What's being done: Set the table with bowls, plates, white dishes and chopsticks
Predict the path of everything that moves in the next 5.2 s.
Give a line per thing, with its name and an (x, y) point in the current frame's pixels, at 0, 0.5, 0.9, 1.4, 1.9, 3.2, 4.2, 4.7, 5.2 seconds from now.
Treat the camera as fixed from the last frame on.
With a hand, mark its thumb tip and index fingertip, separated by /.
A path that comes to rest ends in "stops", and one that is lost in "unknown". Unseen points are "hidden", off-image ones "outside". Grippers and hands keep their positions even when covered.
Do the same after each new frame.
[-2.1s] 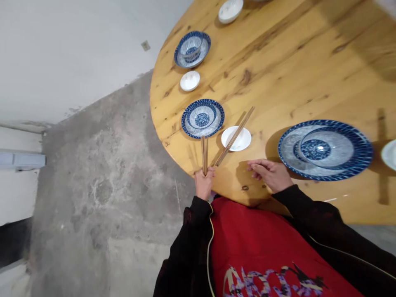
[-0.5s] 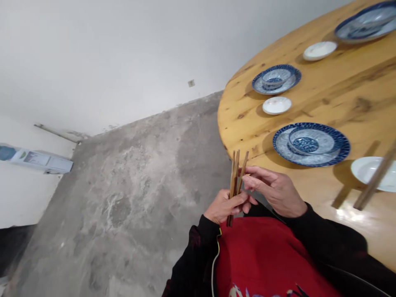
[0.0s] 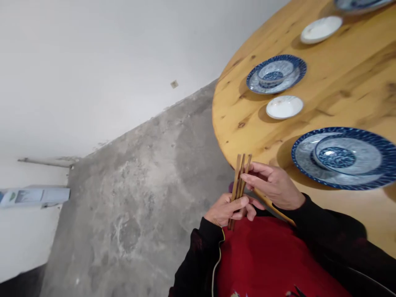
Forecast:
pair of wooden chopsticks: (242, 186) (247, 138) (302, 92) (250, 101) (245, 97) (254, 97) (239, 93) (233, 77) (241, 85)
pair of wooden chopsticks: (235, 189) (226, 147) (206, 112) (202, 105) (215, 105) hidden (243, 117) (245, 117) (232, 106)
left hand: (249, 198)/(261, 212) (236, 145)/(248, 162) (216, 108)/(225, 116) (209, 103)/(217, 111) (219, 105)/(226, 117) unknown
right hand: (238, 175)/(240, 179) (246, 124)/(248, 135) (300, 89)/(296, 93) (248, 99)/(249, 103) (248, 95)/(243, 104) (255, 94)/(252, 104) (235, 91)/(237, 97) (238, 67)/(239, 80) unknown

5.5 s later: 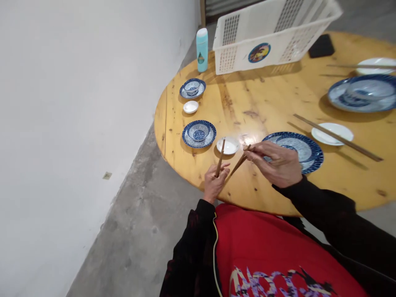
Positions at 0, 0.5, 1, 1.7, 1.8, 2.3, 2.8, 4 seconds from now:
pair of wooden chopsticks: (240, 162) (245, 155) (237, 169) (229, 162) (229, 159) (230, 144) stops
pair of wooden chopsticks: (220, 160) (230, 164) (219, 184) (212, 175) (211, 174) (212, 158) (211, 156) (214, 156)
left hand: (229, 168)/(229, 165) (231, 171)/(233, 172) (226, 193)/(232, 201) (222, 183)/(226, 193) (222, 180)/(225, 190) (222, 162)/(224, 170) stops
right hand: (246, 151)/(246, 155) (251, 142)/(252, 149) (241, 144)/(246, 146) (231, 143)/(234, 144) (229, 141)/(233, 143) (233, 131)/(238, 130) (232, 129)/(237, 130) (230, 131)/(233, 131)

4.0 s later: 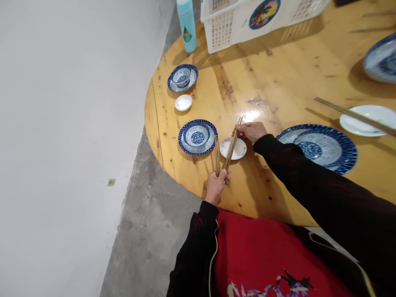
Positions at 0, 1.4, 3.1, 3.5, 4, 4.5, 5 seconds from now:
pair of wooden chopsticks: (217, 163) (204, 168) hidden (150, 122) (155, 118) (169, 107) (177, 102)
left hand: (227, 168)/(229, 177) (211, 173)/(216, 181) (143, 176)/(148, 173) (143, 153)/(148, 151) (152, 136)/(156, 132) (153, 123)/(158, 132) (160, 113)/(162, 121)
right hand: (232, 129)/(236, 129) (248, 127)/(248, 124) unknown

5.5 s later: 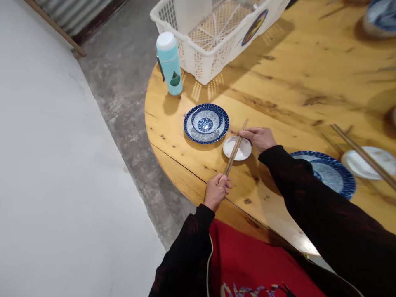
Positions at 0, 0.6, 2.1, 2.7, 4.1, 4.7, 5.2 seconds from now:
pair of wooden chopsticks: (236, 149) (237, 148) (237, 148) (235, 149) (228, 144) stops
left hand: (227, 175)/(229, 182) (229, 173)/(230, 180) (224, 169)/(225, 175) (220, 170)/(222, 181) (214, 199)/(214, 206) (273, 241)/(274, 246) (277, 257)/(279, 260)
right hand: (236, 133)/(241, 136) (237, 133)/(241, 136) (238, 132)/(243, 137) (242, 129)/(243, 137) (258, 229)/(247, 224) (312, 284)/(299, 270) (324, 292)/(309, 277)

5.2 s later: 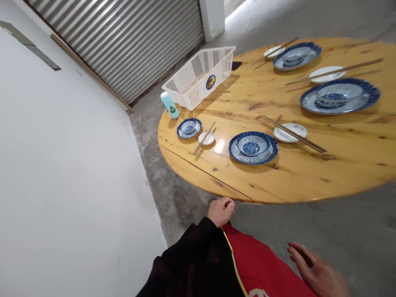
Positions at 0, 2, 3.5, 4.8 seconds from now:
pair of wooden chopsticks: (293, 134) hidden outside outside
pair of wooden chopsticks: (205, 139) (252, 133) outside outside
left hand: (231, 204)/(235, 210) (272, 143)/(272, 151) outside outside

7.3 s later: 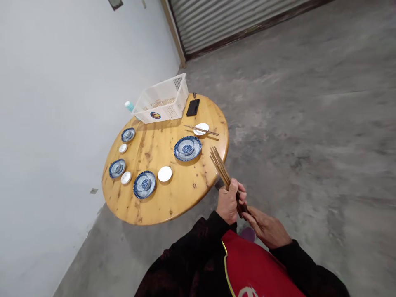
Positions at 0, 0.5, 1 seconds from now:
pair of wooden chopsticks: (229, 182) (231, 147) (211, 133)
pair of wooden chopsticks: (228, 183) (232, 155) (213, 142)
pair of wooden chopsticks: (226, 184) (231, 156) (213, 143)
left hand: (234, 178)/(242, 190) (238, 145)/(247, 159) (220, 131)/(226, 145)
right hand: (244, 214)/(239, 213) (250, 183)/(248, 193) (235, 153)/(235, 160)

